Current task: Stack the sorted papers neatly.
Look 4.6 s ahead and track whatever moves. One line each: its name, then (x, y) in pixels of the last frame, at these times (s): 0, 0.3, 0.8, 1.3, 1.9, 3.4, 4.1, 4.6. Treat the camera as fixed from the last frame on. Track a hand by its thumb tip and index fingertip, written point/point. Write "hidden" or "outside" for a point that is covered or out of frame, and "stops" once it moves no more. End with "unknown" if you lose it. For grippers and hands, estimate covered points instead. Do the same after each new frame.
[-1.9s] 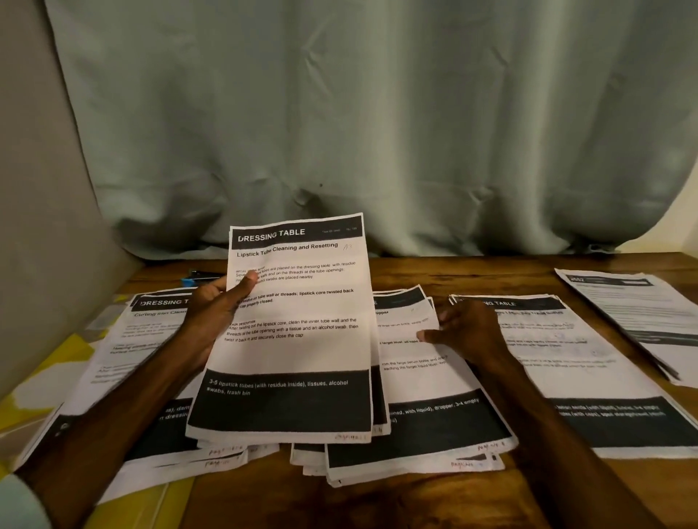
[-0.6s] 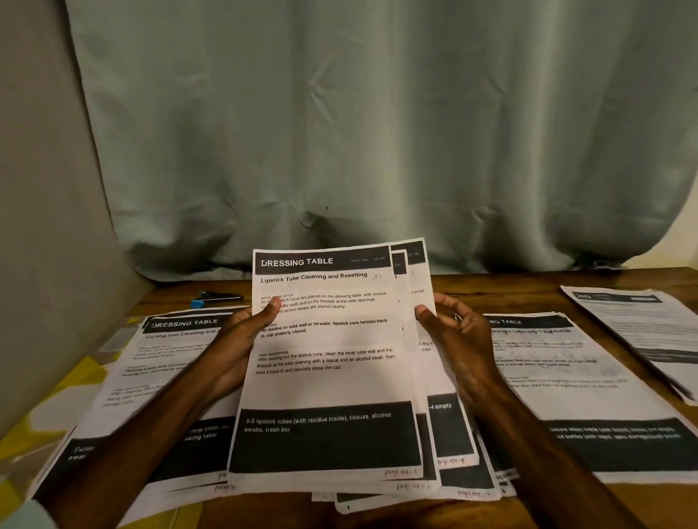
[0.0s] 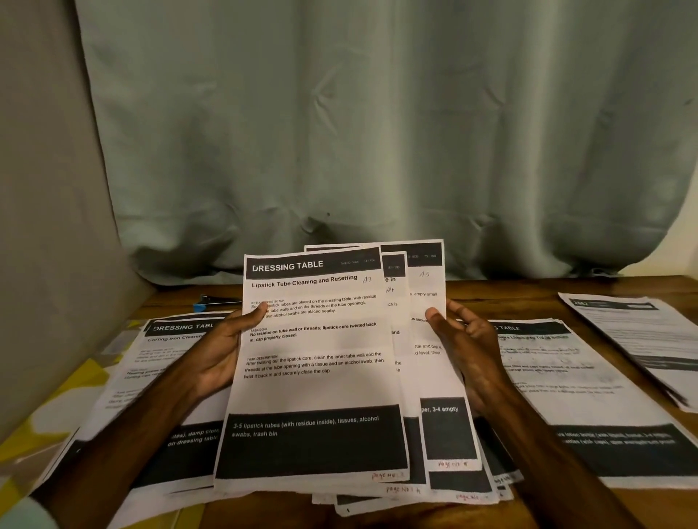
stack of Dressing Table sheets: (314, 365) (325, 367) (297, 330) (297, 331) (307, 338) (314, 352) stops
printed sheet mentioning dropper: (425, 354) (436, 408) hidden hidden hidden hidden hidden hidden
printed sheet about coffee table: hidden (475, 470) (475, 470) (423, 414) (430, 379) hidden hidden hidden
left hand: (267, 313)/(288, 304) (281, 310)/(290, 309) (246, 299)/(251, 301) (248, 301)/(254, 302) (254, 298)/(262, 302) (261, 300)/(268, 304) stops
right hand: (427, 310)/(437, 301) (406, 321)/(408, 309) (438, 347)/(445, 351) (425, 359)/(442, 352) (443, 320)/(449, 325) (453, 342)/(448, 332) (416, 363)/(438, 360) (425, 358)/(436, 355)

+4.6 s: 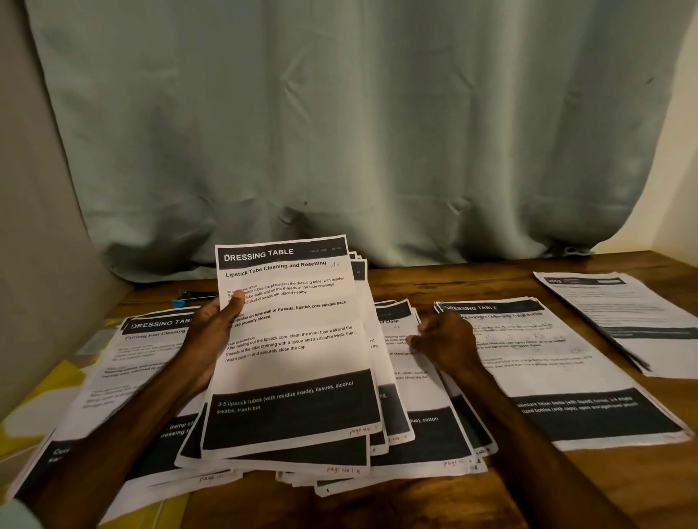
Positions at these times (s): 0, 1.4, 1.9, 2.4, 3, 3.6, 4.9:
stack of Dressing Table sheets: (291, 344) (290, 355) (289, 351) (288, 351) (293, 356) (297, 361) (289, 235)
compact powder cleaning sheet: (412, 384) (451, 293) (473, 272) (412, 313) (395, 383) (393, 406) hidden
left hand: (241, 291)/(248, 292) (247, 303)/(249, 305) (245, 301)/(249, 303) (246, 304)/(250, 308) (251, 303)/(257, 307) (256, 303)/(260, 301) (234, 191)/(240, 182)
right hand: (405, 340)/(416, 338) (505, 278)/(516, 275) (528, 274)/(538, 274) (451, 289)/(451, 286) (380, 326)/(367, 318) (364, 337)/(359, 317) (369, 228)/(375, 209)

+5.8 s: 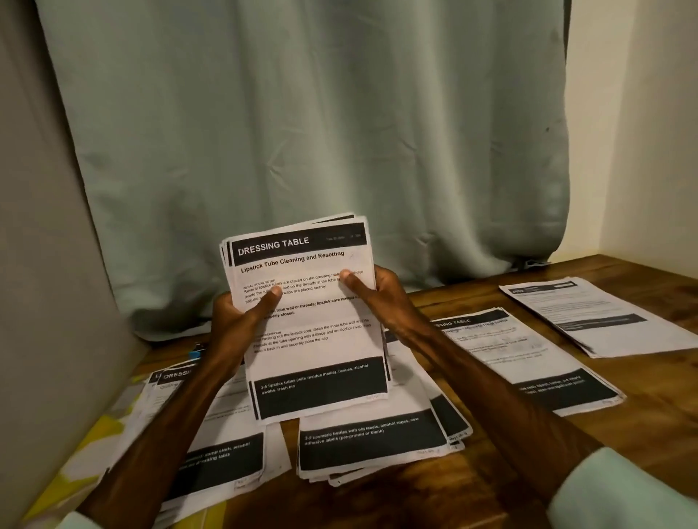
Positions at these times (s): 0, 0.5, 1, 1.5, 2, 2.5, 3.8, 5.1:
stack of Dressing Table sheets: (308, 319) (303, 326) (320, 352) (316, 358) (312, 362) (318, 372) (308, 371) (324, 378)
Bottle Label Replacement sheet: (376, 409) (376, 409) (399, 399) (399, 347) (409, 299) (396, 277) (301, 357) (314, 365)
eyebrow pencil instruction sheet: hidden hidden hidden (384, 412) (384, 412) (384, 412) (389, 395) (401, 364)
left hand: (275, 292)/(266, 289) (265, 298)/(257, 296) (286, 324)/(280, 320) (281, 329)/(274, 324) (281, 332)/(274, 331) (286, 339)/(279, 333) (273, 344)/(272, 331) (291, 349)/(285, 343)
right hand: (347, 274)/(342, 272) (396, 380)/(406, 349) (396, 355)/(412, 352) (413, 318)/(421, 322) (442, 291)/(445, 288) (444, 284)/(444, 280) (380, 358)/(398, 356) (412, 321)/(419, 322)

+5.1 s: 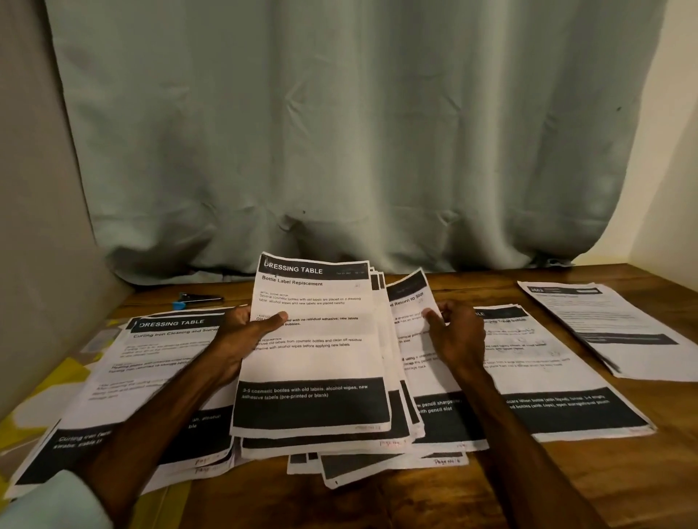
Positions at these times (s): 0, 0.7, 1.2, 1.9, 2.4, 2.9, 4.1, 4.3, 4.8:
stack of Dressing Table sheets: (318, 354) (320, 357) (323, 359) (313, 358) (314, 348) (323, 354) (346, 277) (346, 277) (280, 275)
Bottle Label Replacement sheet: (313, 344) (315, 341) (318, 348) (309, 342) (309, 335) (321, 345) (350, 282) (348, 283) (283, 278)
eyebrow pencil instruction sheet: (425, 365) (445, 319) (445, 312) (464, 271) (406, 341) hidden hidden hidden hidden
2104 Kitchen sheet: (365, 464) (365, 464) (365, 464) (365, 464) (365, 464) (365, 464) (365, 464) (365, 464) (375, 394)
left hand: (286, 318)/(281, 309) (269, 304)/(270, 298) (269, 303)/(272, 306) (256, 312)/(263, 316) (258, 311)/(266, 313) (293, 313)/(274, 299) (309, 289)/(309, 278) (313, 296)/(310, 284) (254, 284)/(244, 280)
right hand: (425, 307)/(432, 309) (493, 293)/(494, 292) (459, 315)/(471, 309) (464, 286)/(475, 278) (393, 322)/(383, 315) (388, 307)/(370, 314) (397, 292)/(402, 278) (399, 293)/(395, 283) (388, 349)/(408, 347)

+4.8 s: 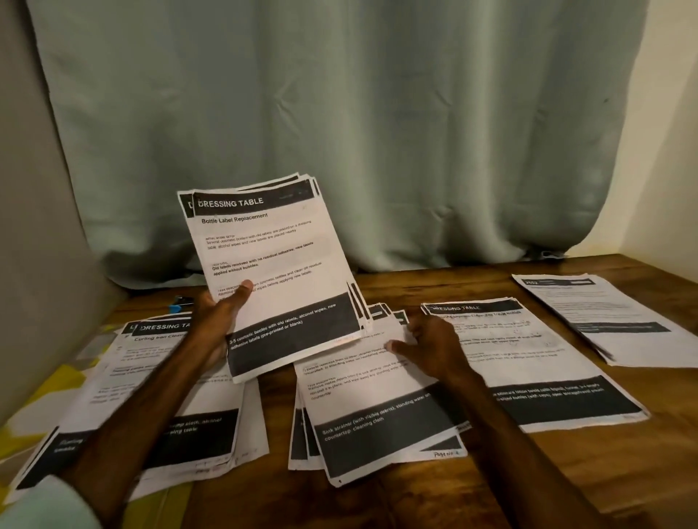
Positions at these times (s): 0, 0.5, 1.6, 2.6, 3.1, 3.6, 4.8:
stack of Dressing Table sheets: (275, 275) (259, 276) (257, 275) (275, 281) (285, 288) (302, 301) (281, 282)
Bottle Label Replacement sheet: (278, 278) (262, 276) (260, 277) (277, 283) (286, 292) (304, 304) (283, 285)
2104 Kitchen sheet: (373, 390) (377, 378) (384, 319) (418, 285) (423, 323) (428, 362) (523, 356)
left hand: (249, 285)/(239, 281) (243, 287)/(236, 277) (242, 286)/(237, 278) (255, 293)/(255, 280) (270, 301)/(270, 283) (289, 310)/(285, 294) (267, 298)/(266, 286)
right hand: (385, 346)/(405, 343) (398, 345)/(408, 342) (427, 301)/(429, 300) (467, 291)/(464, 288) (478, 297)/(488, 290) (459, 328)/(470, 319) (415, 354)/(412, 347)

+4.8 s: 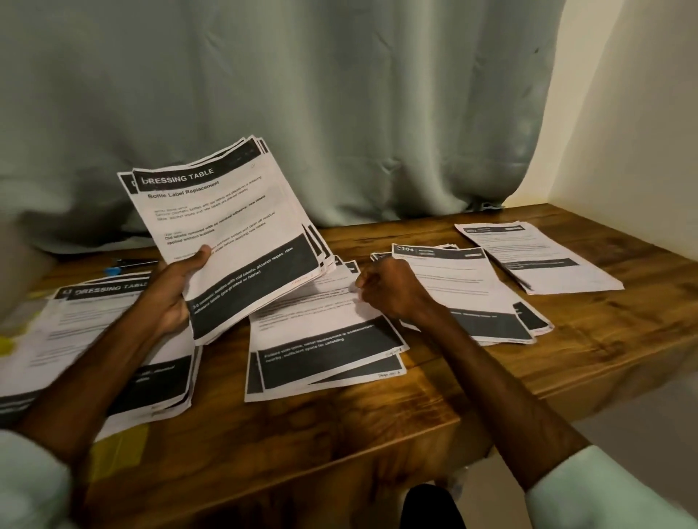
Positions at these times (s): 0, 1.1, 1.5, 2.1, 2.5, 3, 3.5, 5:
stack of Dressing Table sheets: (227, 235) (220, 235) (222, 236) (223, 237) (223, 239) (217, 238) (209, 235) (204, 238)
Bottle Label Replacement sheet: (229, 238) (223, 237) (224, 238) (225, 239) (225, 241) (219, 240) (211, 237) (207, 240)
1701 folding table sheet: (322, 325) (305, 318) (304, 317) (397, 268) (436, 289) (424, 287) stops
1623 Kitchen sheet: (354, 374) (354, 374) (354, 374) (354, 374) (354, 374) (354, 374) (354, 374) (317, 255)
left hand: (212, 251)/(211, 240) (202, 251)/(199, 245) (203, 252)/(201, 244) (208, 252)/(207, 245) (207, 254)/(206, 245) (201, 252)/(200, 245) (190, 251)/(189, 245) (189, 248)/(189, 242)
right hand: (363, 296)/(360, 290) (337, 300)/(358, 268) (341, 301)/(356, 270) (428, 248)/(446, 234) (468, 288)/(488, 267) (436, 275)/(429, 261) (337, 294)/(362, 279) (376, 234)/(371, 231)

